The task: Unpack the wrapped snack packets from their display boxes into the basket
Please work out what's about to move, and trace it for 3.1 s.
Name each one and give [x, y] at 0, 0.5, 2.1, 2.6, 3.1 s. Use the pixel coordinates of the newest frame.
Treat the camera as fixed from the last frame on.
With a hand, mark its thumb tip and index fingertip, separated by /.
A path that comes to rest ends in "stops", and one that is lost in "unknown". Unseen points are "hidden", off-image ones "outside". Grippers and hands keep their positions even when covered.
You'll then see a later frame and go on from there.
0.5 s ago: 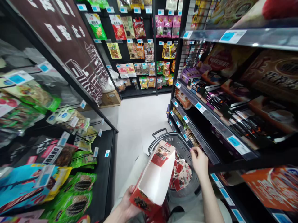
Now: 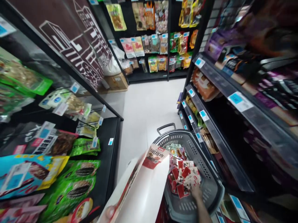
red and cream cardboard display box: [142, 205] [144, 185] [157, 212] [168, 185] [176, 168]
red and cream snack packet: [191, 180] [189, 180] [169, 188] [177, 162] [181, 149]
right hand: [191, 185]/[193, 185] [188, 185]/[188, 184] [181, 179]/[181, 171] unknown

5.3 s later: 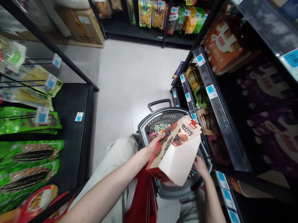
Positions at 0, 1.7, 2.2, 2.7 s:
red and cream snack packet: hidden hidden [206, 153] [205, 142]

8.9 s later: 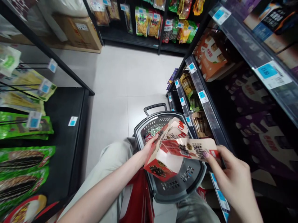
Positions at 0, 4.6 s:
right hand: [208, 154]/[209, 156] [189, 161]/[187, 161]

